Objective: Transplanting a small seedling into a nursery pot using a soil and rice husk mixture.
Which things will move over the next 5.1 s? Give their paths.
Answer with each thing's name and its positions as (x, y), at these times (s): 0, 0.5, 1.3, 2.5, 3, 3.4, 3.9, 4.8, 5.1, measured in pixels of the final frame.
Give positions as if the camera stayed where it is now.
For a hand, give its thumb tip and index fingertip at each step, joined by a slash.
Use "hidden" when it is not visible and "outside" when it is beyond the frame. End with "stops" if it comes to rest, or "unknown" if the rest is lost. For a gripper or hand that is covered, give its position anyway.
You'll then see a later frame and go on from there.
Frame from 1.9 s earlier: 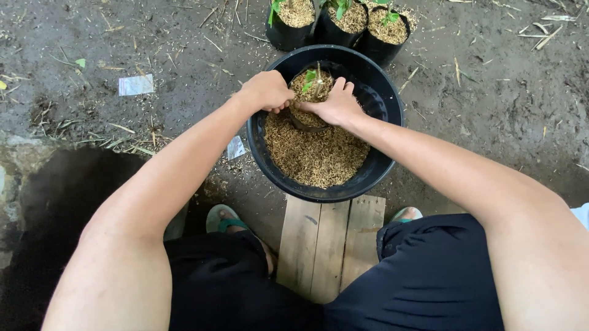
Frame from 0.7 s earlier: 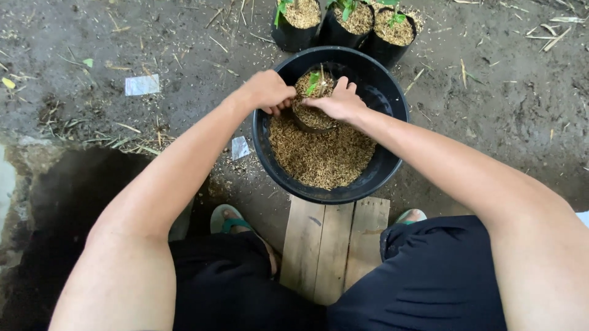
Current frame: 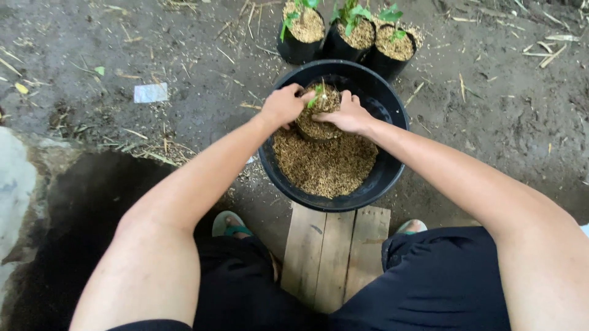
left hand: (315, 95)/(305, 94) (304, 94)/(302, 90) (308, 100)/(307, 87) (318, 124)/(306, 88) (317, 133)/(304, 87) (319, 113)/(305, 87) (301, 87)/(300, 92) (290, 87)/(287, 94) (292, 88)/(287, 92)
right hand: (312, 118)/(342, 97) (327, 98)/(338, 93) (322, 98)/(333, 91) (322, 117)/(342, 99) (328, 136)/(338, 98) (336, 115)/(339, 96) (326, 177)/(329, 151) (341, 192)/(326, 180) (347, 155)/(338, 152)

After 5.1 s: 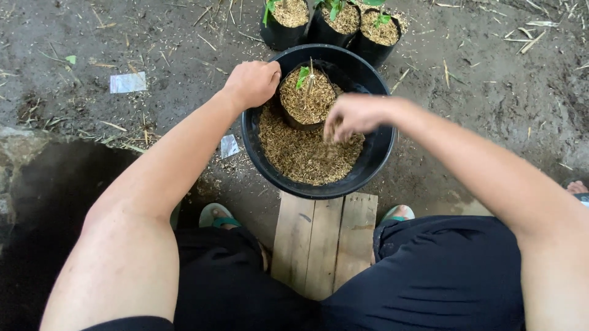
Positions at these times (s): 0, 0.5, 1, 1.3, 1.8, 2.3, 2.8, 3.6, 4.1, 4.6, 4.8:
left hand: (278, 73)/(273, 78) (278, 70)/(273, 78) (278, 70)/(273, 76) (279, 70)/(274, 76) (279, 70)/(274, 77) (280, 70)/(273, 77) (282, 73)/(273, 78) (286, 87)/(280, 78) (292, 102)/(286, 101) (293, 84)/(285, 82) (303, 84)/(290, 76)
right hand: (335, 142)/(327, 138) (330, 73)/(324, 70) (329, 64)/(324, 59) (321, 68)/(322, 64) (329, 61)/(316, 53) (336, 57)/(326, 55) (322, 181)/(333, 169) (347, 150)/(340, 137) (356, 111)/(346, 101) (357, 74)/(347, 67) (351, 73)/(337, 67)

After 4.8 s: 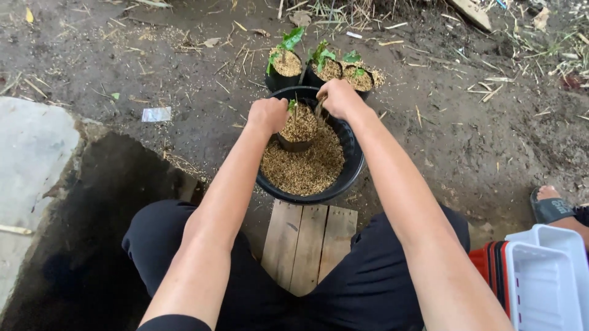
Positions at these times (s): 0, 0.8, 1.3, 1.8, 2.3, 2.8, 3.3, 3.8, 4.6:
left hand: (290, 115)/(281, 109) (289, 116)/(278, 111) (282, 106)/(275, 109) (275, 114)/(276, 108) (267, 113)/(268, 121) (266, 110)/(265, 117) (261, 110)/(261, 114) (270, 111)/(267, 121) (265, 111)/(271, 118)
right hand: (323, 106)/(313, 102) (316, 101)/(308, 96) (308, 92)/(304, 82) (309, 90)/(306, 81) (276, 176)/(292, 165) (294, 181)/(295, 177) (284, 108)/(286, 106) (289, 87)/(284, 82) (327, 123)/(336, 121)

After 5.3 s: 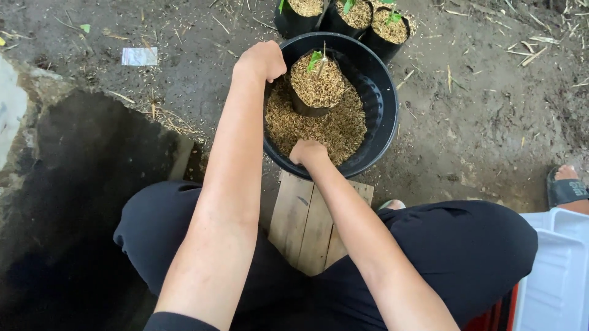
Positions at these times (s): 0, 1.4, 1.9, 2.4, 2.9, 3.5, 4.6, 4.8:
left hand: (267, 69)/(272, 79) (268, 68)/(275, 72) (268, 67)/(276, 69) (269, 67)/(274, 71) (269, 67)/(277, 68) (268, 68)/(275, 68) (278, 72)/(285, 77) (283, 72)/(281, 80)
right hand: (303, 157)/(302, 150) (322, 37)/(316, 27) (327, 32)/(314, 22) (313, 27)/(320, 35) (312, 35)/(318, 34) (324, 36)/(314, 27) (328, 129)/(343, 128) (300, 150)/(320, 135)

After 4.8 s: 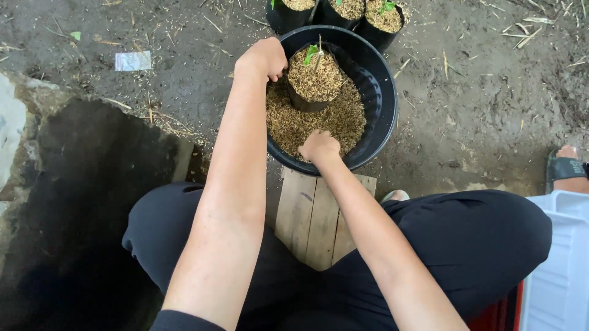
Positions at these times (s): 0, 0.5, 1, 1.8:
left hand: (279, 67)/(278, 76) (268, 64)/(275, 77) stops
right hand: (300, 146)/(320, 130) (318, 135)/(317, 133) (333, 42)/(318, 28) (326, 14)/(324, 7)

